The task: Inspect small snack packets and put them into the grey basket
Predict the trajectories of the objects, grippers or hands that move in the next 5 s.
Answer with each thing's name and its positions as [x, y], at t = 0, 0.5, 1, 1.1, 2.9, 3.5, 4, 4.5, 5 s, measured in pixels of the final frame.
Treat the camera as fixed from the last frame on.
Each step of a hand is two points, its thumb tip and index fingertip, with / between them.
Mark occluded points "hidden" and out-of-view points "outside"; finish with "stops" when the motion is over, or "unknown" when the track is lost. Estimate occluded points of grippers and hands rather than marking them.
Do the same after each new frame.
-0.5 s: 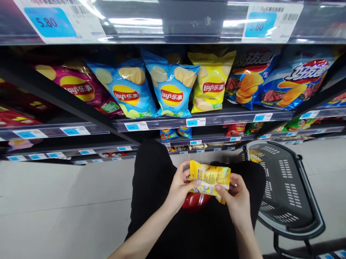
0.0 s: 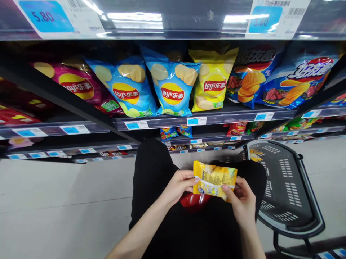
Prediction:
small yellow snack packet: [214, 181] [211, 184] [219, 198] [225, 198] hidden [246, 172] [246, 172] hidden hidden
small yellow snack packet: hidden hidden hidden hidden hidden hidden [215, 150] [223, 170] [212, 173]
small yellow snack packet: hidden hidden hidden hidden hidden hidden [211, 144] [216, 148] [185, 201]
left hand: [202, 181]/[205, 178] [204, 185]/[207, 182] [203, 186]/[208, 186] [206, 187]/[212, 185] unknown
right hand: [224, 185]/[227, 184] [226, 187]/[224, 188] [242, 202]/[234, 199] [249, 206]/[241, 200] unknown

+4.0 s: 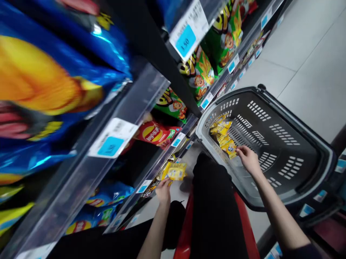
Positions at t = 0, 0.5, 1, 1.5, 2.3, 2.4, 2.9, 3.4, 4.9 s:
small yellow snack packet: [176, 171] outside outside outside outside outside outside outside hidden
small yellow snack packet: [166, 171] outside outside hidden hidden hidden hidden hidden hidden
left hand: [168, 175]/[168, 176] outside outside outside unknown
right hand: [238, 150]/[236, 150] outside outside outside unknown

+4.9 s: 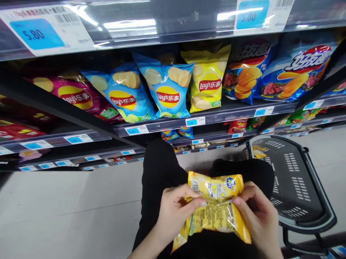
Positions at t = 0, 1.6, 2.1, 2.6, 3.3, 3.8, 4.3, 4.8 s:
small yellow snack packet: [217, 205] [290, 181] [252, 173] [255, 170] stops
small yellow snack packet: [181, 237] [237, 165] hidden hidden [223, 171] [210, 188] [210, 183] [213, 188]
left hand: [204, 197]/[199, 204] [242, 155]/[229, 161] unknown
right hand: [233, 198]/[241, 209] [295, 188]/[291, 189] [260, 173]/[260, 174] [271, 166]/[267, 170] [232, 184]/[238, 176] [230, 183]/[228, 170] [228, 185]/[230, 170] [231, 191]/[229, 186]

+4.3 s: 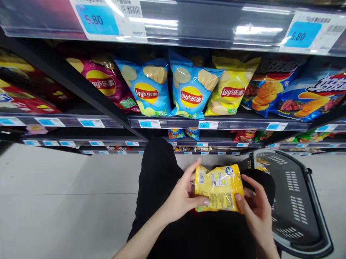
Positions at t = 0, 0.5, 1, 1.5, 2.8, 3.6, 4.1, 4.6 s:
small yellow snack packet: [218, 189] [222, 195] [225, 204] [232, 212] [270, 174] [249, 182] [246, 182] [246, 182]
left hand: [209, 201]/[204, 161] [211, 195]/[217, 190] [213, 191]/[210, 202] [218, 197]/[216, 195] [262, 168]/[257, 155] unknown
right hand: [237, 193]/[241, 179] [239, 201]/[239, 195] [248, 197]/[243, 202] [251, 208]/[259, 205] [289, 185]/[281, 181] [252, 187]/[250, 189] [249, 191]/[247, 193] [269, 184]/[264, 186]

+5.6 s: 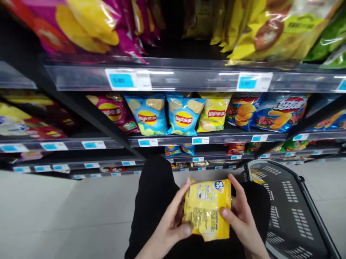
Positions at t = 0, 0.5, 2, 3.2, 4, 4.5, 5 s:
small yellow snack packet: [208, 209] [202, 209] [216, 205] [218, 212] [221, 213] [219, 214] [217, 219]
left hand: [190, 228]/[191, 184] [191, 217]/[196, 196] [201, 213]/[203, 201] [208, 220]/[209, 209] [209, 219]/[209, 210] [209, 218]/[209, 210] [203, 209]/[202, 216]
right hand: [223, 208]/[227, 178] [216, 214]/[212, 205] [228, 206]/[228, 208] [230, 210]/[230, 217] [228, 211]/[226, 218] [229, 208]/[226, 218] [228, 219]/[228, 225]

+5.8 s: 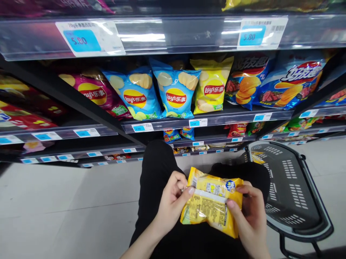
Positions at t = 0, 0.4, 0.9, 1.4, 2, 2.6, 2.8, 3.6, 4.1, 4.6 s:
small yellow snack packet: [212, 202] [215, 213] [210, 203] [211, 192] [235, 177] [277, 178] [253, 175] [251, 171] stops
left hand: [193, 188]/[186, 189] [197, 191]/[201, 194] [191, 192]/[187, 204] [187, 185]/[195, 185] [222, 172]/[217, 174] [212, 148]/[210, 147] [211, 150]/[208, 148] [216, 149]/[215, 147] [219, 154]/[218, 154] unknown
right hand: [229, 199]/[236, 194] [238, 204]/[240, 200] [228, 204]/[233, 214] [238, 201]/[230, 199] [252, 181]/[251, 192] [280, 180]/[282, 187] [256, 177]/[255, 179] [258, 174]/[254, 178] [254, 172]/[251, 176] [254, 173]/[251, 176]

